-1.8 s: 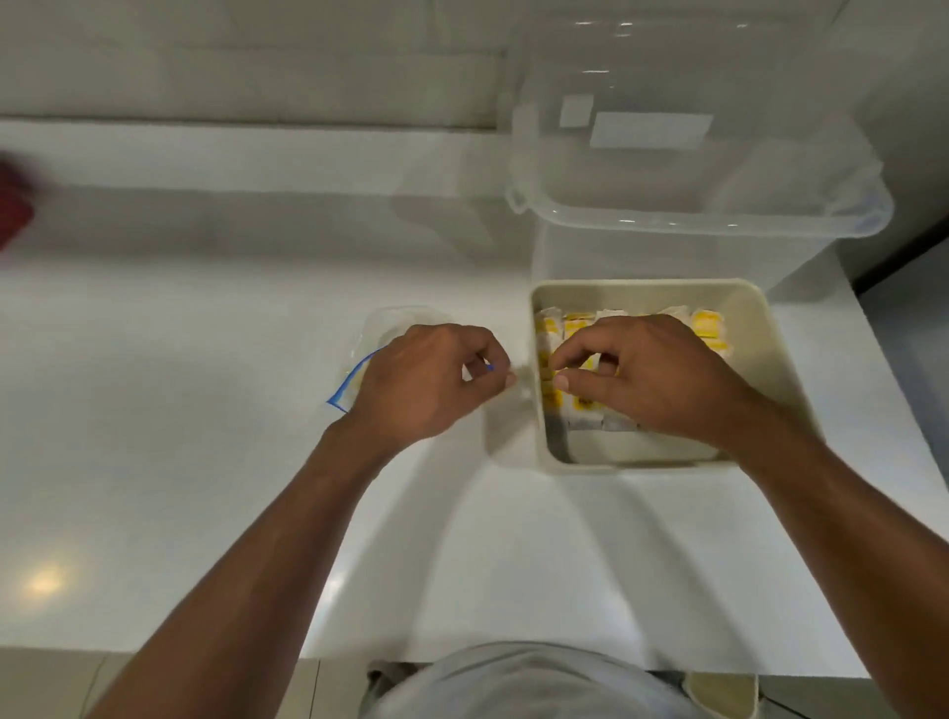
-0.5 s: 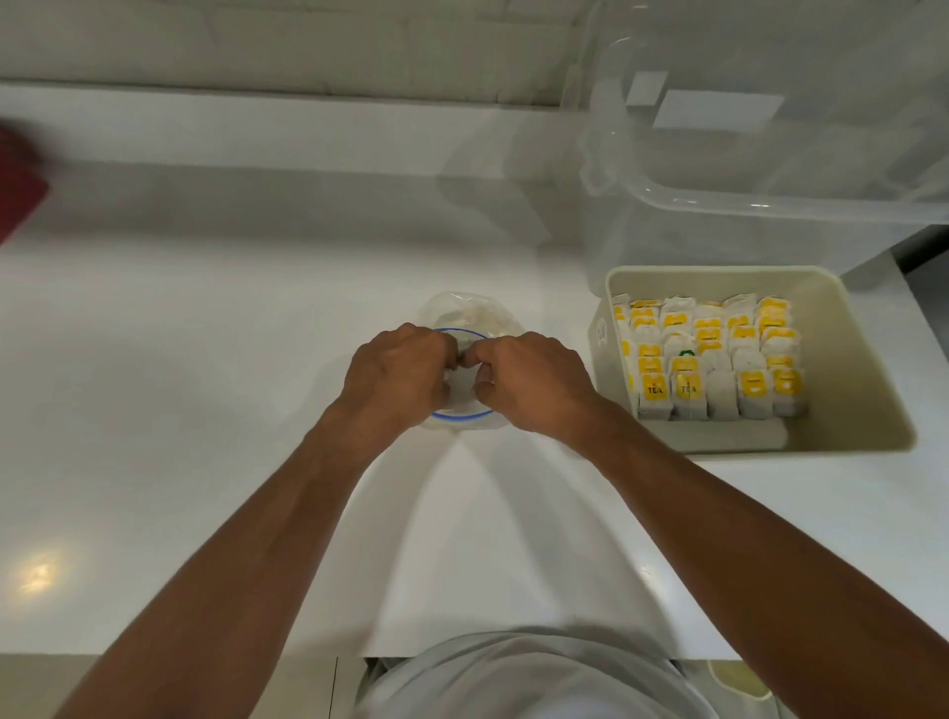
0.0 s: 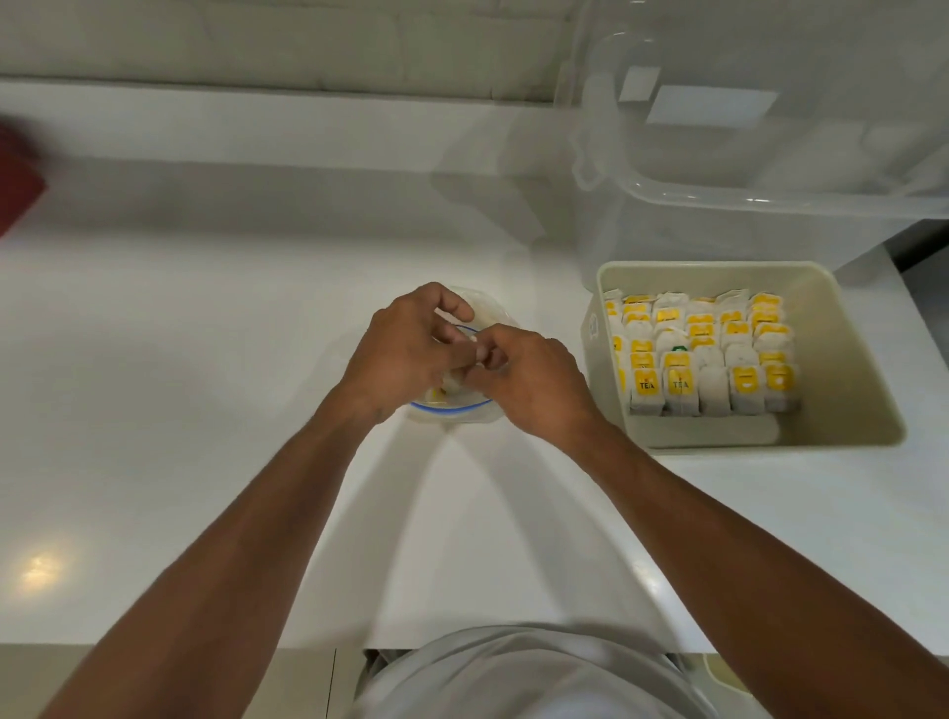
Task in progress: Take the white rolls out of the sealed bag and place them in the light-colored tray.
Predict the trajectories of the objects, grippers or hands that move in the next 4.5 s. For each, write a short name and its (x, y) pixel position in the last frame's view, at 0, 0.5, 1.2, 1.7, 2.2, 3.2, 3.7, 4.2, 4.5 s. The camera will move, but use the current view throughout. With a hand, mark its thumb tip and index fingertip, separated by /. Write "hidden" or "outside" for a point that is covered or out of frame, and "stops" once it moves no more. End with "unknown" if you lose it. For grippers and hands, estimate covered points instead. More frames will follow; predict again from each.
white tea bag: (458, 377) (496, 351) (520, 329) (522, 332) (543, 330) (698, 415) (677, 417) (669, 416) (660, 408)
white tea bag with yellow tag: hidden hidden (467, 364) (466, 366) (492, 349) hidden hidden (630, 403) (623, 408)
left hand: (483, 348)/(472, 322) (456, 368)/(447, 365) (468, 334)/(480, 337) (495, 348)/(484, 329) (494, 342)/(503, 321) (673, 373)/(697, 371) (678, 373)/(687, 353) (637, 397)/(645, 395) (628, 389)/(640, 384)
right hand: (460, 369)/(468, 356) (500, 355)/(503, 350) (527, 325)/(525, 315) (535, 320)/(537, 297) (567, 325)/(538, 295) (705, 409)/(720, 402) (676, 403)/(692, 389) (674, 398)/(678, 388) (668, 390)/(677, 383)

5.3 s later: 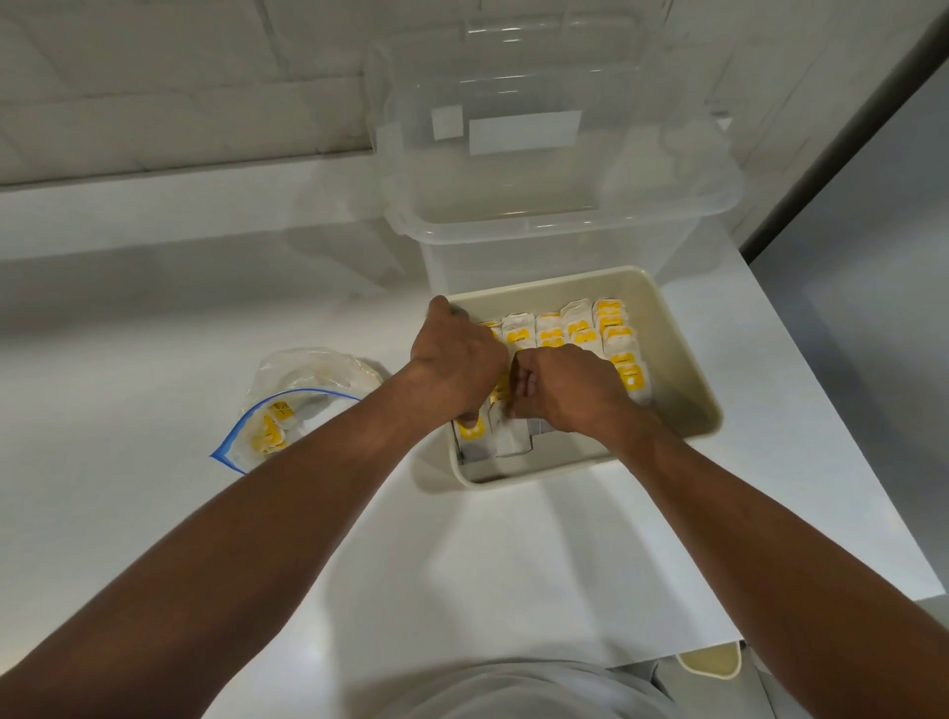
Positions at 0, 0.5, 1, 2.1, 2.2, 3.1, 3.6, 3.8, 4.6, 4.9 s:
clear zip bag with blue seal: (297, 400) (297, 400) (297, 400) (308, 404) (312, 404) (292, 410) (317, 405) (320, 398) (347, 383) (329, 386)
white tea bag: hidden hidden hidden hidden hidden (317, 418) (347, 425) (356, 403) (392, 379) (390, 379)
left hand: (475, 423)/(467, 378) (482, 356)/(460, 350) (407, 400)/(384, 404) (323, 431)/(320, 377) (309, 419)/(311, 373) (316, 428)/(305, 414) (326, 415)/(333, 403) (351, 395)/(355, 395) (364, 394)/(364, 404) (351, 425)/(337, 423)
right hand: (505, 404)/(520, 392) (495, 388)/(515, 385) (402, 397)/(425, 393) (342, 440)/(341, 382) (339, 447)/(339, 381) (336, 423)/(332, 396) (344, 416)/(350, 420) (354, 390)/(358, 398) (396, 364)/(392, 368) (396, 364)/(393, 369)

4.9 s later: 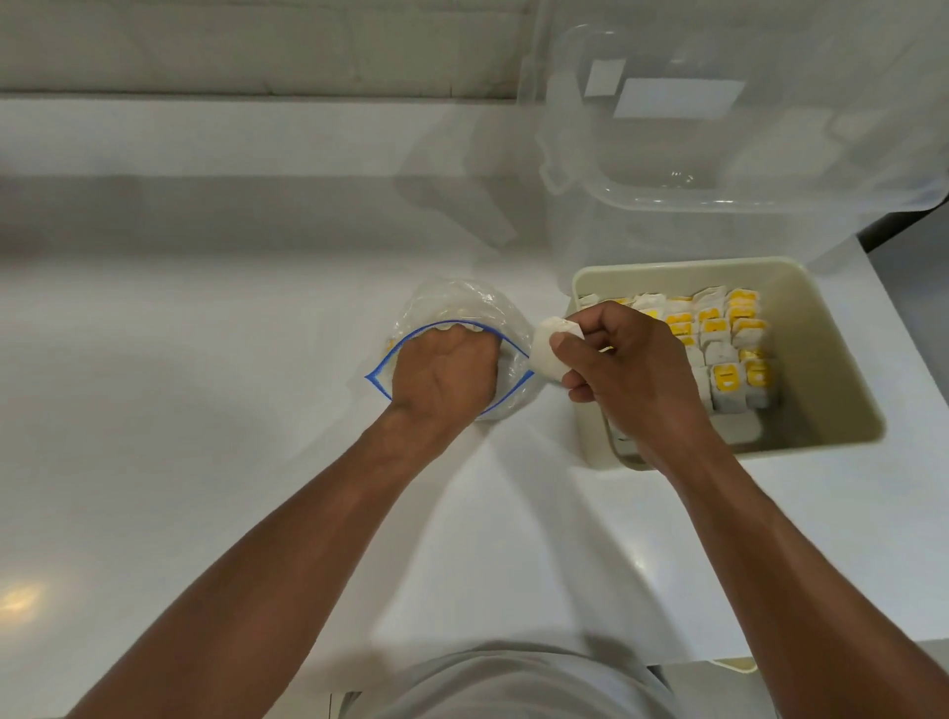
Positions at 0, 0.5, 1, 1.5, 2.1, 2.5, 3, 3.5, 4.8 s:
clear zip bag with blue seal: (457, 345) (464, 371) stops
white tea bag: (555, 347) (523, 344) (516, 354) (516, 355) (541, 352) (566, 333) (700, 358) (737, 414) (705, 408)
white tea bag with yellow tag: hidden (445, 357) (451, 373) (459, 356) (489, 351) (500, 349) (646, 356) (691, 421) (669, 411)
left hand: (467, 389)/(466, 385) (441, 338)/(440, 343) (474, 389)/(457, 365) (493, 346)/(473, 337) (497, 347)/(478, 347) (531, 314)/(504, 324) (647, 347)/(654, 339) (696, 402)/(701, 397) (669, 390)/(674, 378)
right hand: (563, 332)/(559, 336) (527, 332)/(527, 332) (520, 336)/(522, 338) (518, 340)/(520, 336) (545, 335)/(544, 330) (566, 324)/(563, 324) (718, 351)/(713, 340) (753, 411)/(754, 403) (705, 395)/(711, 377)

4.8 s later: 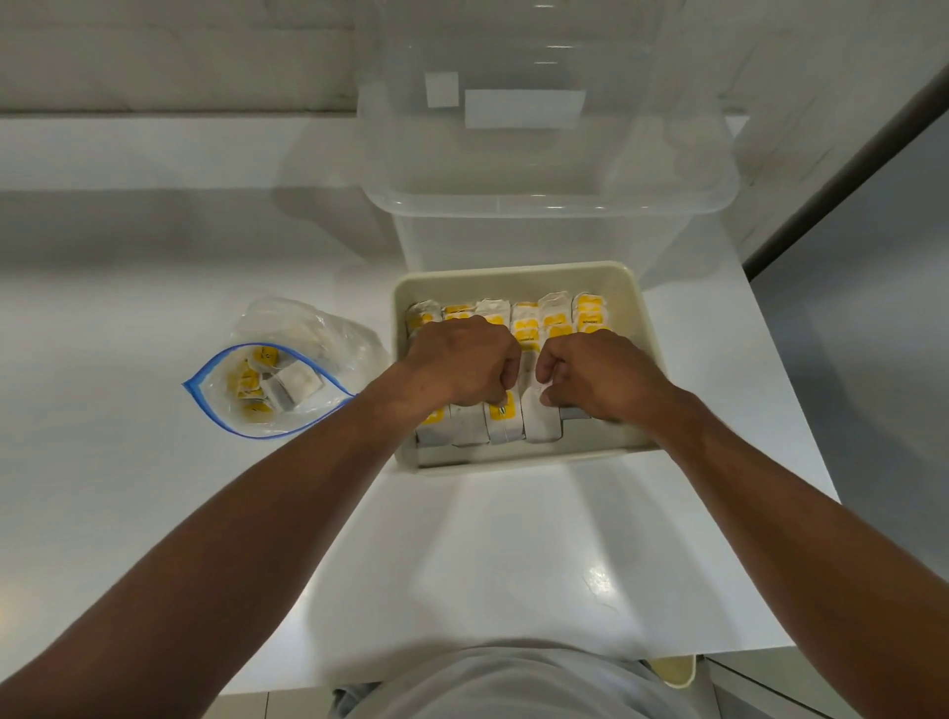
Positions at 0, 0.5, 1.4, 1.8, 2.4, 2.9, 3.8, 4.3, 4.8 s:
white tea bag with yellow tag: hidden hidden hidden hidden (289, 384) (308, 369) (348, 373) (333, 364) (317, 357)
white tea bag with yellow tag: hidden hidden hidden hidden hidden hidden (290, 365) (269, 330) (283, 336)
left hand: (505, 394)/(505, 382) (510, 381)/(502, 373) (272, 413)/(273, 410) (263, 383)/(283, 361) (286, 394)/(277, 376) (290, 361)/(322, 328) (282, 360)/(278, 366) (261, 344)/(279, 297) (294, 333)/(291, 325)
right hand: (538, 399)/(542, 381) (530, 377)/(536, 369) (333, 415)/(332, 417) (278, 390)/(278, 371) (291, 382)/(296, 380) (326, 367)/(320, 370) (356, 367)/(355, 347) (339, 354)/(336, 329) (319, 345)/(312, 331)

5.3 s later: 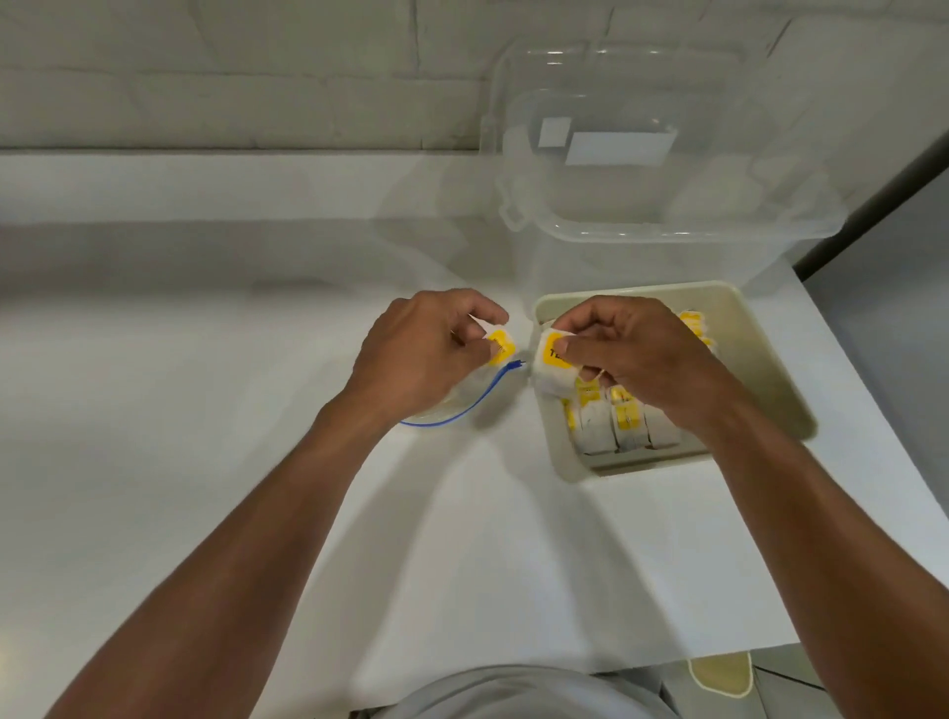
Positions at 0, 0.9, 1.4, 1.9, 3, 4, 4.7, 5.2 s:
clear zip bag with blue seal: (452, 385) (452, 385) (452, 385) (452, 385) (452, 385) (452, 385) (427, 367) (434, 363)
white tea bag with yellow tag: (556, 362) (745, 396) (740, 416) (739, 412) (723, 413) hidden (713, 405) (713, 405)
white tea bag with yellow tag: (498, 348) (719, 406) (705, 423) (697, 419) (696, 418) hidden (683, 410) (683, 410)
left hand: (500, 342)/(505, 327) (708, 398)/(718, 395) (700, 411)/(701, 402) (696, 402)/(695, 392) (704, 411)/(676, 366) (649, 401)/(624, 385) (417, 388)/(426, 360) (405, 368)/(410, 363)
right hand: (554, 343)/(553, 337) (749, 391)/(746, 385) (741, 389)/(732, 388) (743, 371)/(757, 382) (717, 391)/(704, 363) (656, 385)/(669, 382) (457, 379)/(443, 367) (444, 377)/(441, 370)

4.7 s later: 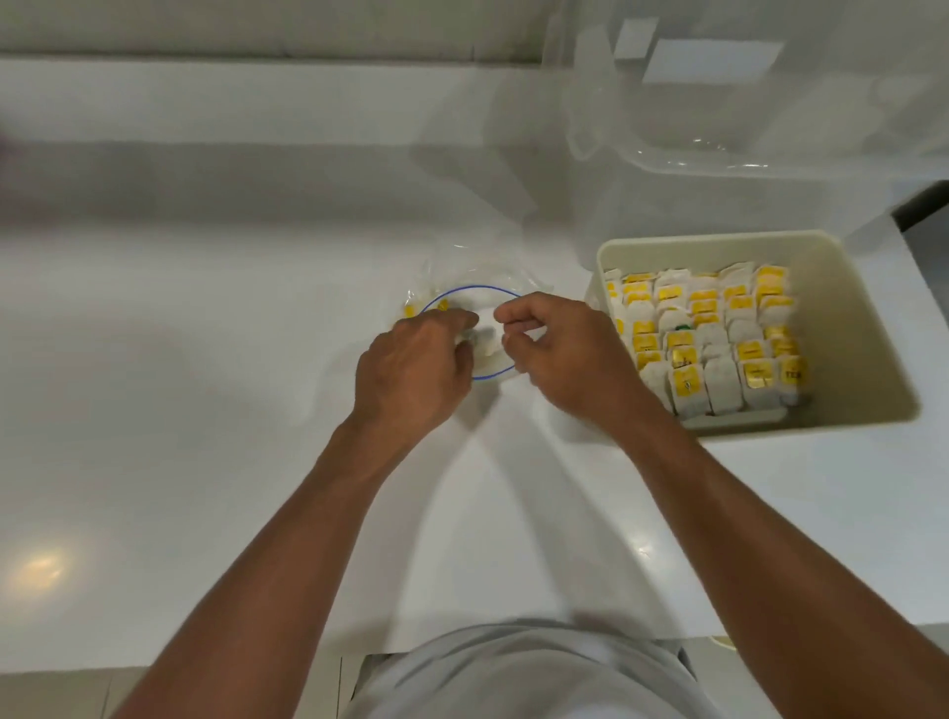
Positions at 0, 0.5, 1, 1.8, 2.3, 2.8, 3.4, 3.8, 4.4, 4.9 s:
white tea bag with yellow tag: hidden hidden hidden (540, 326) (557, 285) (588, 296) (693, 332) (728, 345) (742, 378) (700, 422)
white tea bag with yellow tag: hidden hidden hidden (487, 320) (500, 284) (536, 289) (656, 331) (696, 350) (701, 401) (670, 425)
left hand: (463, 338)/(473, 308) (449, 316)/(453, 311) (473, 304)/(477, 292) (495, 287)/(500, 291) (498, 263)/(510, 277) (539, 283)/(542, 284) (649, 316)/(659, 311) (684, 331)/(704, 325) (694, 381)/(706, 382) (669, 392)/(665, 393)
right hand: (509, 331)/(494, 317) (490, 328)/(485, 320) (500, 326)/(508, 310) (531, 354)/(522, 309) (548, 288)/(553, 278) (597, 284)/(592, 288) (701, 323)/(692, 299) (731, 338)/(721, 315) (749, 371)/(746, 361) (706, 408)/(710, 406)

